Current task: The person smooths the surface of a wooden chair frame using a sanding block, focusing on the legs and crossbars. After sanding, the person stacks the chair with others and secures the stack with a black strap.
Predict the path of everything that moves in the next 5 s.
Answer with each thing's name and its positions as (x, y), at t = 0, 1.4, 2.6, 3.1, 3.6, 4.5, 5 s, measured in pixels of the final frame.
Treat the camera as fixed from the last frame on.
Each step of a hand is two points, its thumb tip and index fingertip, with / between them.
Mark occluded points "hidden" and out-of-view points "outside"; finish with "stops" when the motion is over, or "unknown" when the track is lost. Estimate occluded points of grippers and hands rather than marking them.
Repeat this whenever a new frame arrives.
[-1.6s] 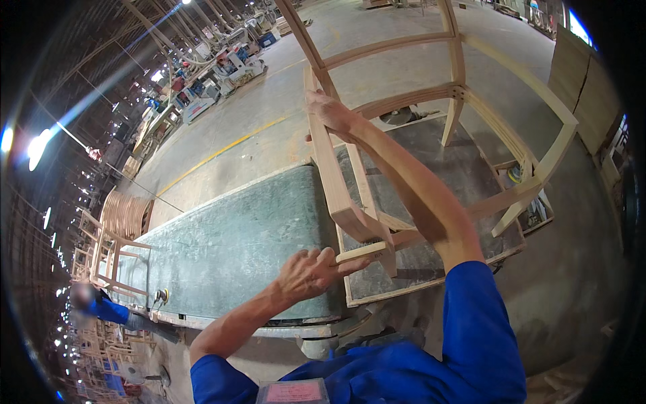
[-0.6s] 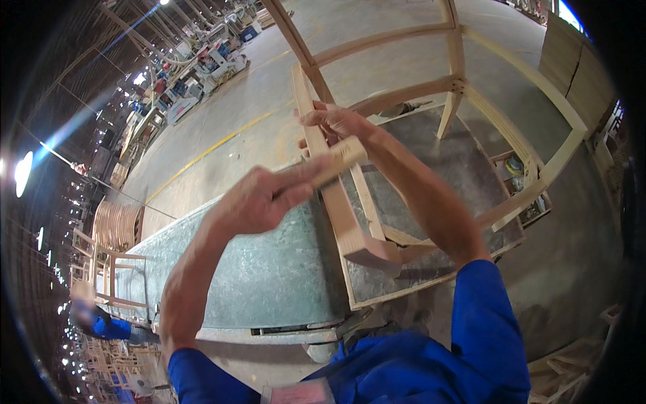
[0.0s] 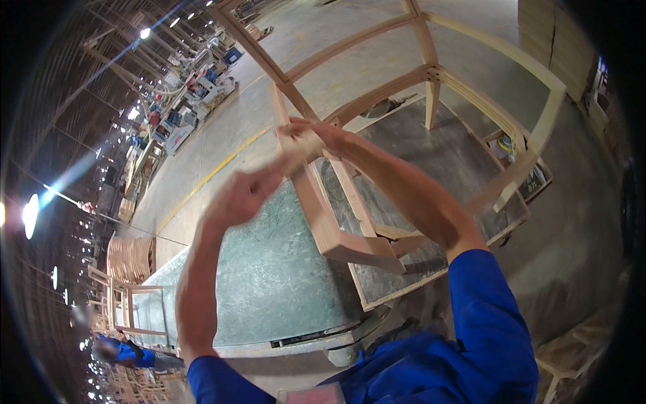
wooden armchair frame: (404, 131) (386, 142) (379, 161) (385, 159) (390, 149) (397, 121) (400, 113)
wooden sanding block: (295, 157) (364, 246) (315, 209) (317, 207) (333, 232) (295, 288) (258, 293)
left hand: (283, 197)/(294, 168) (368, 289)/(356, 241) (315, 243)/(318, 202) (312, 248)/(324, 198) (323, 258)/(338, 206) (284, 342)/(285, 298) (266, 327)/(249, 300)
right hand: (289, 127)/(282, 130) (446, 233)/(449, 214) (451, 235)/(454, 222) (452, 221)/(450, 219) (455, 217)/(452, 214) (345, 229)/(345, 227) (294, 166)/(299, 164)

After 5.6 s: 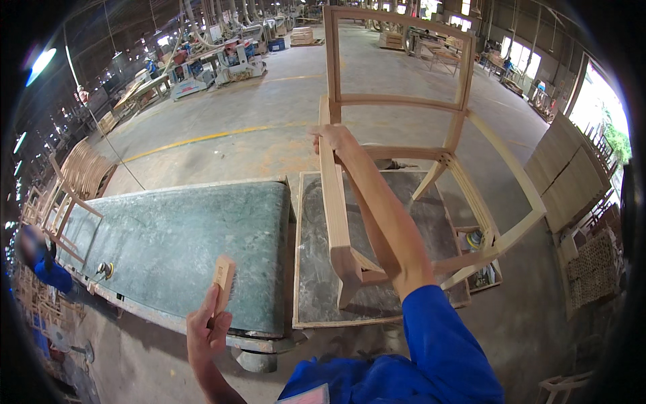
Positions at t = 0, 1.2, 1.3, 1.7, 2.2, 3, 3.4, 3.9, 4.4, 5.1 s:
wooden armchair frame: (409, 172) (398, 169) (399, 172) (396, 187) (408, 195) (417, 188) (417, 188) (417, 188) (409, 195) (410, 186)
wooden sanding block: (222, 283) (229, 303) (232, 298) (253, 291) (302, 313) (461, 259) (452, 235) stops
folded sandpaper disc: hidden hidden hidden hidden hidden hidden hidden hidden (471, 278) (313, 209)
left hand: (223, 315)/(208, 285) (239, 326)/(225, 304) (240, 322)/(227, 299) (262, 318)/(255, 297) (310, 336)/(311, 313) (474, 274)/(467, 258) (443, 319)/(434, 311) (402, 322)/(382, 315) (320, 189)/(285, 172) (316, 180)/(284, 153)
right hand: (301, 130)/(308, 139) (319, 180)/(319, 189) (325, 197)/(321, 205) (325, 219)/(325, 221) (327, 259)/(332, 253) (462, 285)/(461, 284) (450, 279)/(451, 281) (461, 274)/(462, 273) (476, 267)/(463, 278) (308, 184)/(298, 191)

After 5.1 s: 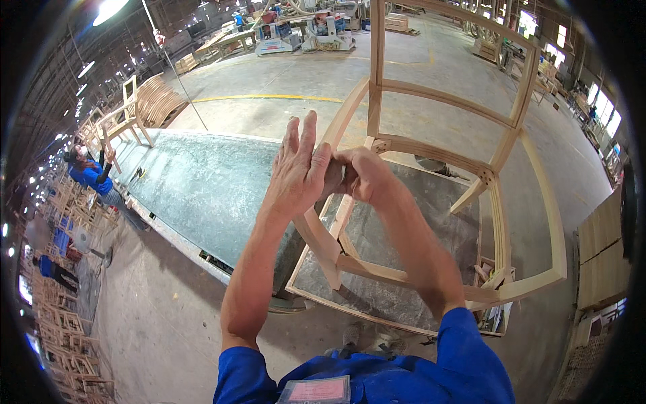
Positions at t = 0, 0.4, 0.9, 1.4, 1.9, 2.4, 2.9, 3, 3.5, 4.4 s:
wooden armchair frame: (429, 187) (430, 189) (441, 198) (442, 190) (441, 200) (456, 194) (422, 192) (420, 192) (415, 167) (398, 156)
folded sandpaper disc: (332, 177) (372, 159) (421, 276) (438, 327) (418, 325) (413, 315) (256, 259) (252, 267) (322, 211) (328, 184)
left hand: (325, 146)/(308, 115) (333, 153)/(329, 146) (345, 131)/(343, 107) (351, 129)/(348, 97) (346, 136)/(335, 129) (329, 194)/(310, 146) (248, 267)/(251, 252) (246, 271)/(250, 259) (322, 210)/(322, 194) (326, 192)/(333, 173)
right hand: (335, 152)/(323, 156) (385, 153)/(373, 163) (431, 271)/(435, 280) (442, 320)/(441, 314) (423, 321)/(424, 317) (420, 313)/(420, 305) (302, 199)/(317, 193) (297, 181)/(324, 186) (329, 115)/(359, 133) (327, 111)/(355, 128)

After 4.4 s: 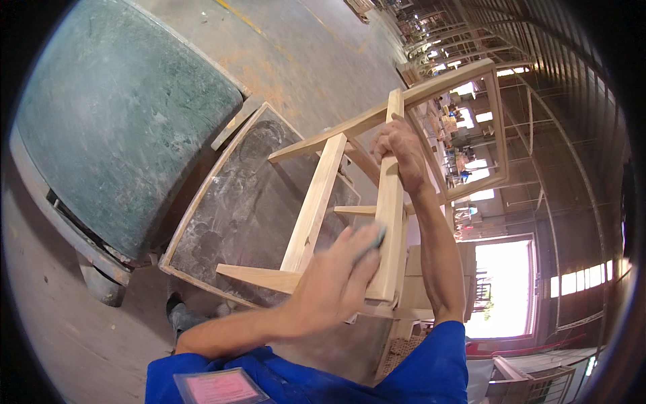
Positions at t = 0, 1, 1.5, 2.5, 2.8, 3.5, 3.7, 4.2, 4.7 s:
wooden armchair frame: (373, 187) (410, 264) (399, 246) (393, 244) (392, 238) stops
folded sandpaper disc: (369, 240) (495, 301) hidden hidden hidden hidden hidden hidden hidden
left hand: (374, 257)/(376, 226) (383, 148)/(388, 103) (364, 141)/(368, 112) (378, 127)/(370, 113) (384, 127)/(374, 117) (423, 200)/(431, 147) (415, 201)/(423, 154) (430, 127)/(437, 93) (387, 114)/(383, 78)
right hand: (395, 134)/(385, 159) (489, 289)/(489, 281) (394, 296)/(389, 290) (448, 251)/(449, 248) (450, 257)/(449, 256) (446, 271)/(461, 257) (445, 277)/(466, 258) (474, 251)/(492, 239) (429, 227)/(448, 206)

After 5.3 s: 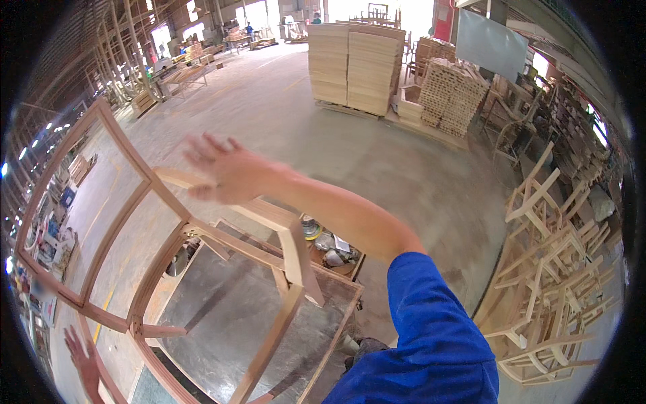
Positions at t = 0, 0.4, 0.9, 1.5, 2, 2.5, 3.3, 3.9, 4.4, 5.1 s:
wooden armchair frame: (192, 273) (192, 273) (192, 273) (192, 273) (192, 273) (205, 307) (173, 329) (162, 328) outside hidden
left hand: (83, 337)/(68, 322) (102, 345)/(81, 327) (224, 390)/(195, 366) (303, 354)/(292, 349) (284, 356)/(274, 350) (258, 373)/(241, 361) (257, 376)/(243, 371) (228, 345)/(210, 341) outside unknown
right hand: (196, 205)/(189, 162) (197, 210)/(189, 160) (291, 306)/(285, 269) (436, 368)/(435, 373) (421, 357)/(421, 363) (348, 336)/(346, 339) (200, 266)/(199, 268) (156, 244)/(150, 252) (92, 344)/(91, 343) unknown

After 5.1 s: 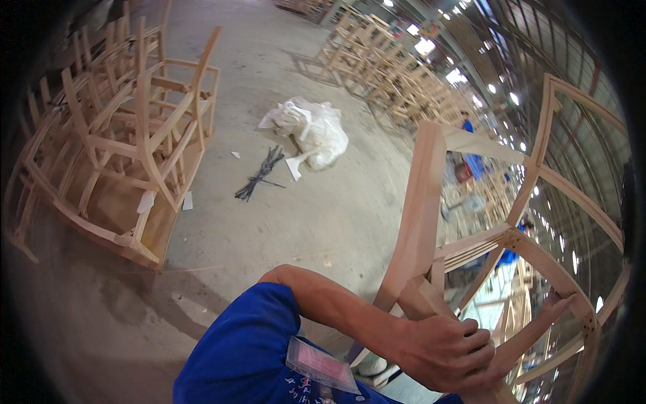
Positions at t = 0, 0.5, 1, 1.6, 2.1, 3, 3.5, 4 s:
wooden armchair frame: (505, 258) (427, 93) (365, 46) (343, 35) (346, 43) (293, 75) (279, 75) (253, 67)
left hand: (468, 376)/(501, 355) (436, 138)/(437, 90) (354, 59)/(341, 48) (323, 41)/(315, 40) (316, 32)/(309, 28) (284, 48)/(278, 46) (264, 45)/(259, 45) (237, 33)/(235, 32)
right hand: (569, 275)/(561, 270) (484, 109)/(480, 113) (395, 38)/(395, 44) (369, 33)/(370, 39) (363, 37)/(364, 43) (327, 91)/(325, 95) (319, 87)/(317, 92) (297, 74)/(295, 81)

